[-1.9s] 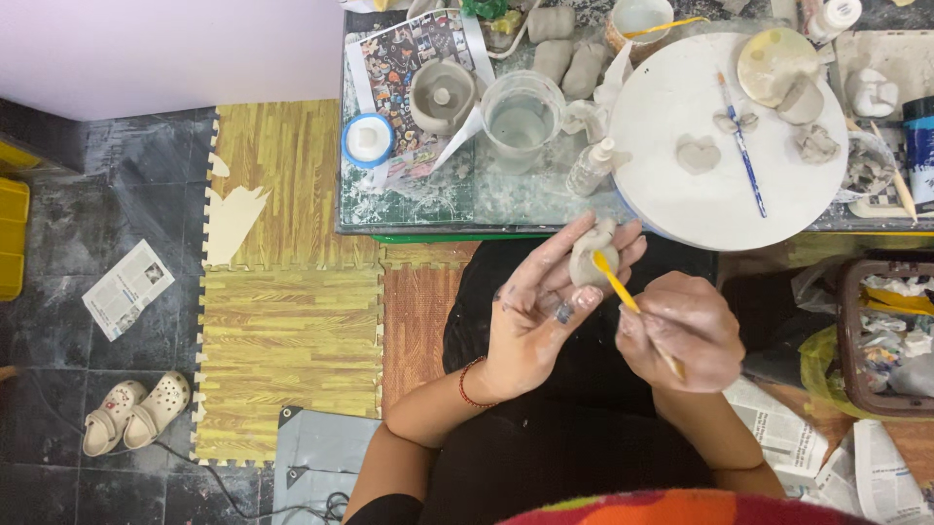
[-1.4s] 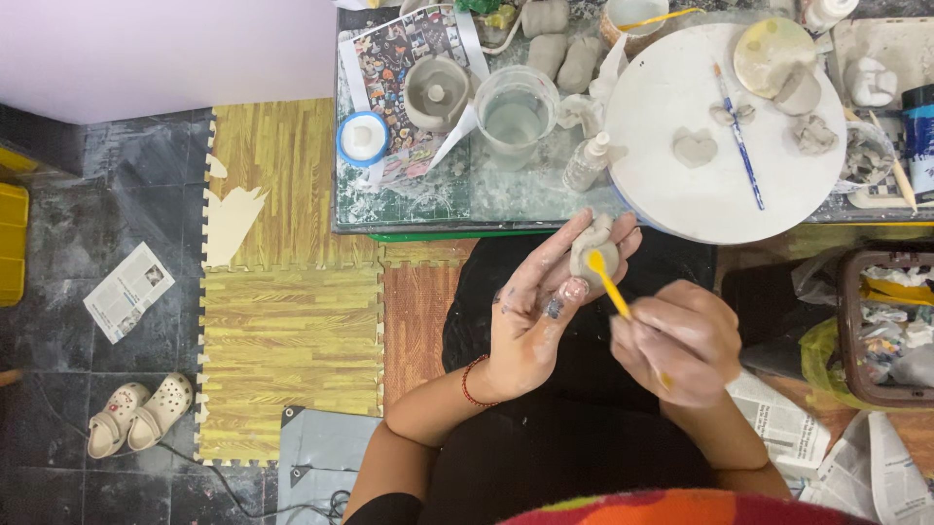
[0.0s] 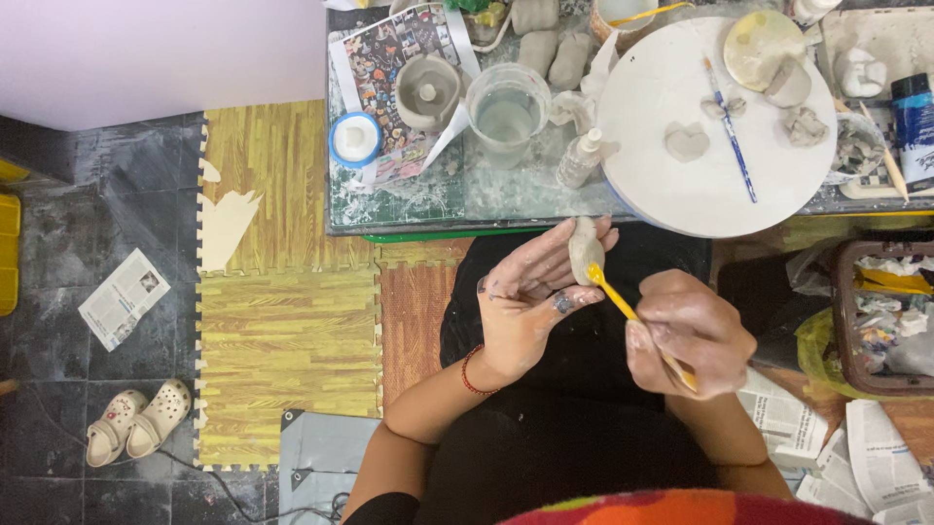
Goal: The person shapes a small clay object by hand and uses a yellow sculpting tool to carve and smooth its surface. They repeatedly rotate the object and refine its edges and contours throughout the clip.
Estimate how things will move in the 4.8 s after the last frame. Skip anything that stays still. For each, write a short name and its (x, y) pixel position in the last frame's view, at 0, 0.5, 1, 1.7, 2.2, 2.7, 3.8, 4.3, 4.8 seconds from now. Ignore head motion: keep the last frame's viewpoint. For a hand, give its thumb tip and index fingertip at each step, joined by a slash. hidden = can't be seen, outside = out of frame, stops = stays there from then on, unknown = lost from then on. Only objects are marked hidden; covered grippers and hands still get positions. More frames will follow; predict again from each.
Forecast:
small gray clay figure: (585, 249) (590, 243) (605, 266) (593, 259) (593, 256) (596, 254) (610, 287) stops
yellow sculpting tool: (641, 325) (641, 320) (666, 317) (635, 315) (649, 319) (646, 325) (767, 264) (765, 267) (757, 279)
left hand: (592, 296)/(572, 219) (600, 292)/(580, 219) (591, 292)/(609, 218) (592, 293)/(586, 222) (594, 286)/(589, 234) (594, 287)/(591, 219) (591, 259)/(635, 263) (593, 261)/(641, 268) (597, 264)/(645, 278)
right hand: (631, 326)/(662, 333) (630, 331)/(668, 340) (650, 326)/(688, 323) (632, 324)/(652, 326) (623, 338)/(647, 341) (631, 332)/(653, 335) (756, 253)/(748, 249) (741, 270)/(738, 258) (746, 285)/(745, 268)

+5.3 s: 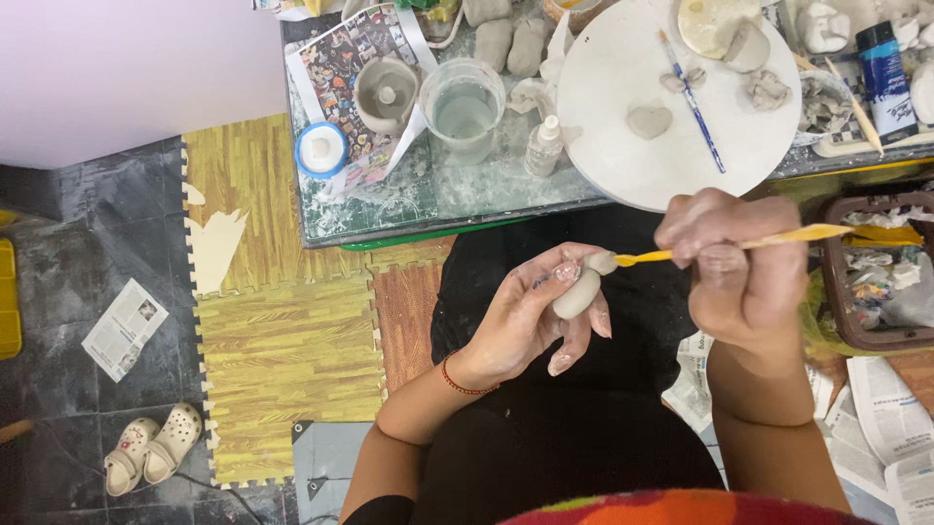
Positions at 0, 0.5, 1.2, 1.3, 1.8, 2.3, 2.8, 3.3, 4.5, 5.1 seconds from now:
small gray clay figure: (582, 286) (585, 290) (591, 296) (591, 296) (586, 271) (588, 257) (602, 255) (601, 253) (587, 254) (591, 263)
yellow sculpting tool: (733, 245) (708, 246) (756, 236) (740, 250) (718, 286) (695, 332) (657, 322) (656, 335) (648, 345) (696, 244)
left hand: (567, 258)/(610, 262) (571, 268)/(609, 262) (580, 280)/(614, 268) (580, 280)/(612, 265) (578, 277)/(599, 232) (587, 279)/(591, 222) (600, 295)/(598, 220) (597, 294)/(593, 221) (601, 290)/(573, 217) (568, 298)/(590, 192)
right hand: (701, 244)/(696, 231) (694, 246)/(692, 237) (732, 228)/(733, 220) (730, 234)/(726, 227) (710, 296)/(716, 267) (662, 317)/(670, 307) (635, 305)/(654, 305) (628, 319)/(652, 318) (625, 333)/(639, 326) (602, 294)/(675, 256)

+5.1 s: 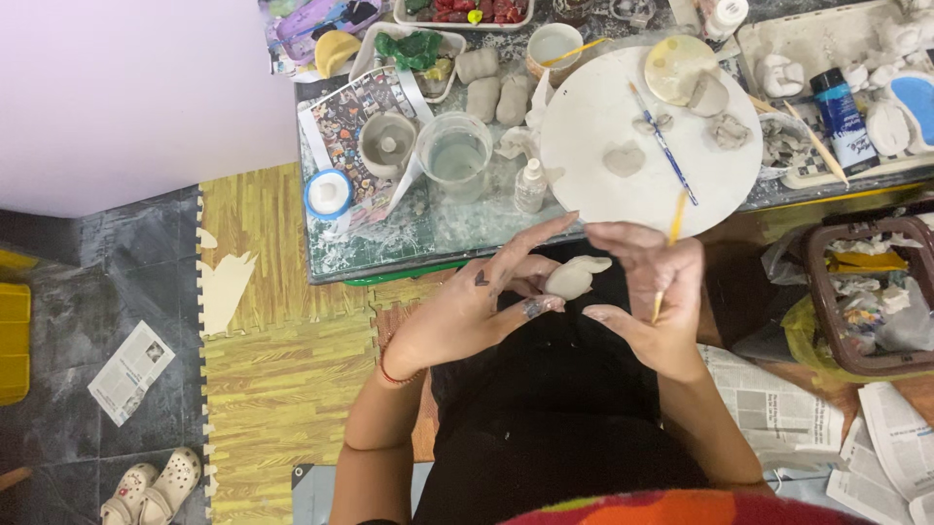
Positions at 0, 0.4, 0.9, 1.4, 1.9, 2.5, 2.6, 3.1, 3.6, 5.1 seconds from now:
small gray clay figure: (574, 277) (573, 275) (595, 265) (595, 273) (599, 300) (596, 301) (597, 299) (607, 306) (616, 312) (623, 331)
yellow sculpting tool: (668, 258) (646, 255) (679, 256) (676, 270) (693, 268) (697, 274) (712, 278) (730, 306) (743, 321) (704, 303)
left hand: (555, 310)/(569, 213) (549, 301)/(570, 213) (575, 278)/(573, 220) (585, 285)/(573, 225) (585, 318)/(563, 253) (583, 319)/(576, 282) (581, 314)/(578, 283) (593, 319)/(590, 291) (601, 323)/(603, 295) (607, 341)/(590, 325)
right hand: (587, 307)/(651, 270) (575, 298)/(628, 279) (584, 287)/(651, 269) (585, 305)/(643, 278) (613, 312)/(655, 279) (608, 322)/(654, 278) (607, 324)/(664, 280) (625, 324)/(671, 300) (643, 336)/(686, 333) (646, 346)/(683, 330)

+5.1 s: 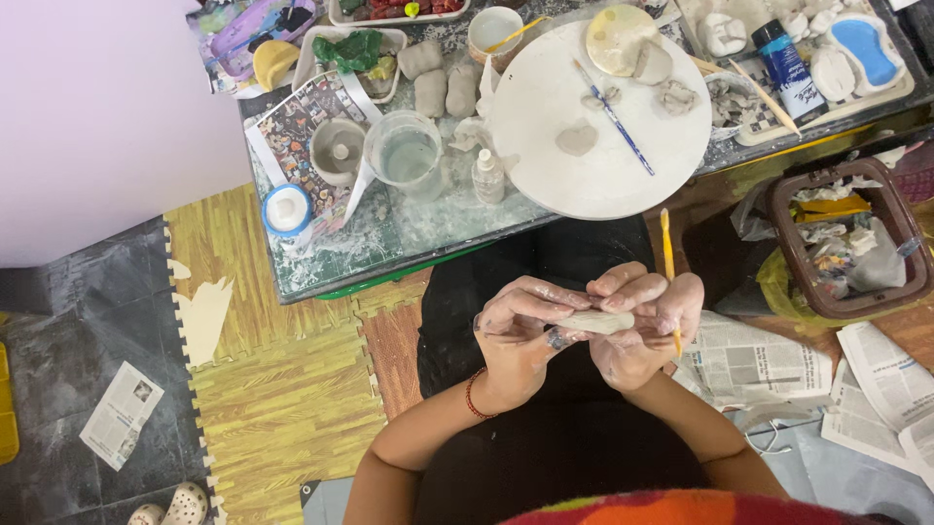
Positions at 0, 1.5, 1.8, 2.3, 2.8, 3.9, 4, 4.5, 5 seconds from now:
small gray clay figure: (595, 321) (580, 296) (587, 302) (587, 304) (603, 318) (588, 321) (587, 318) (591, 291) (589, 300)
yellow sculpting tool: (671, 283) (685, 268) (697, 277) (635, 247) (626, 251) (677, 264) (677, 261) (677, 252) (676, 260)
left hand: (581, 332)/(562, 319) (564, 301)/(568, 259) (575, 308)/(581, 270) (580, 315)/(570, 263) (592, 331)/(581, 261) (586, 337)/(560, 298) (583, 336)/(552, 299) (579, 308)/(519, 233) (569, 313)/(526, 263)
right hand: (618, 333)/(655, 312) (661, 326)/(662, 320) (645, 329)/(655, 325) (616, 327)/(652, 290) (636, 319)/(647, 286) (625, 336)/(664, 305) (618, 348)/(662, 305) (611, 303)/(666, 284) (614, 305)/(664, 294)

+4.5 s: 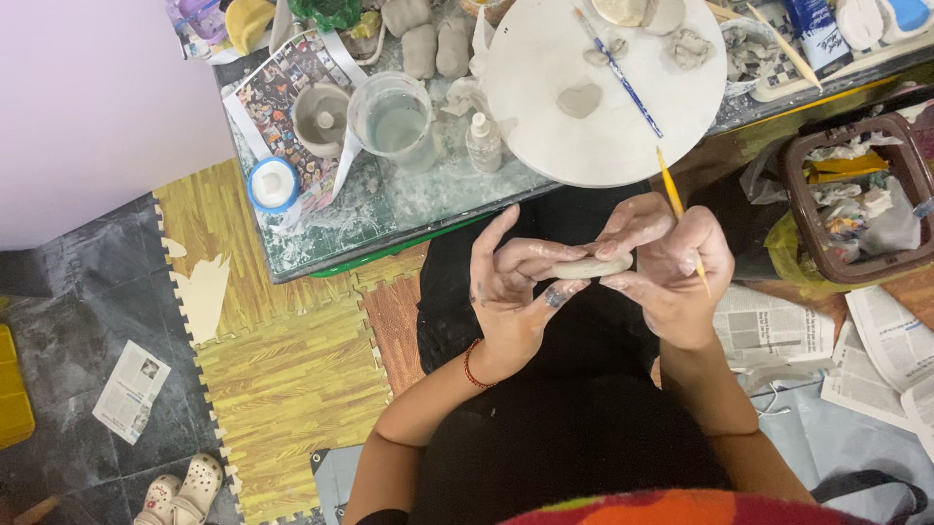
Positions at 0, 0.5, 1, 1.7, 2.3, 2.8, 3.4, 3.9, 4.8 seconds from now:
small gray clay figure: (590, 267) (588, 276) (592, 278) (588, 250) (550, 251) (555, 257) (558, 279) (561, 280) (571, 294)
yellow sculpting tool: (683, 222) (682, 230) (680, 236) (700, 216) (658, 272) (666, 267) (670, 257) (689, 261) (658, 320)
left hand: (577, 284)/(512, 207) (567, 289)/(521, 238) (573, 292)/(532, 249) (588, 290)/(585, 230) (513, 241)/(580, 249) (551, 260)/(578, 257) (579, 297)/(576, 264) (580, 295)/(576, 263) (583, 314)/(584, 279)
right hand: (611, 278)/(671, 257) (614, 281)/(668, 268) (612, 288)/(665, 269) (806, 242)/(694, 244) (671, 271)/(680, 261) (671, 275)/(682, 260) (672, 246)/(679, 249) (682, 265)/(681, 252) (641, 321)/(636, 305)

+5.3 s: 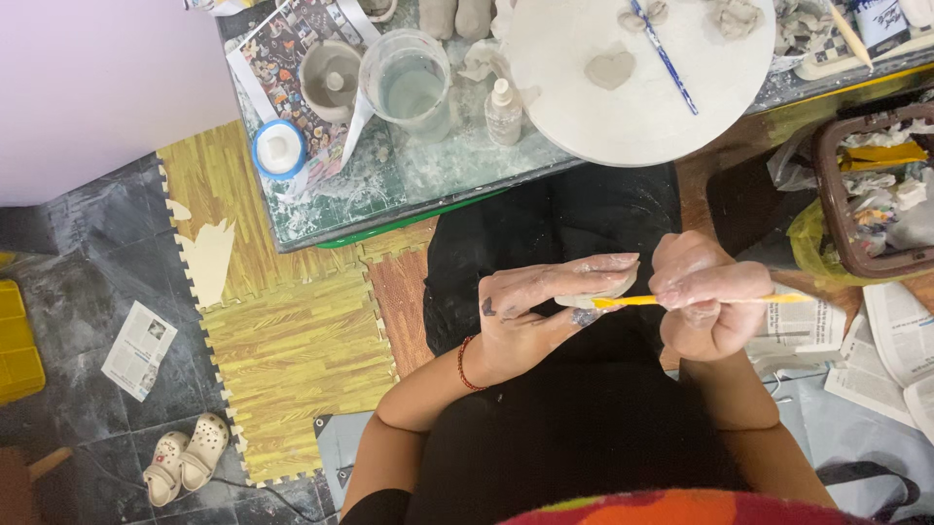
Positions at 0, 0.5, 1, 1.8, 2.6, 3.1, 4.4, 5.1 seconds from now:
yellow sculpting tool: (700, 299) (744, 276) (682, 348) (685, 332) (704, 314) (712, 275) (692, 316) (702, 292)
left hand: (606, 308)/(614, 275) (610, 309)/(619, 272) (599, 286)/(609, 250) (608, 296)/(621, 260) (608, 300)/(622, 267) (611, 301)/(619, 270) (606, 303)/(618, 279) (604, 301)/(614, 278)
right hand: (676, 308)/(680, 288) (749, 299)/(734, 276) (638, 338)/(655, 342) (659, 322)/(660, 308) (684, 314)/(684, 297) (714, 285)/(699, 270) (683, 325)/(682, 300) (693, 296)/(693, 278)

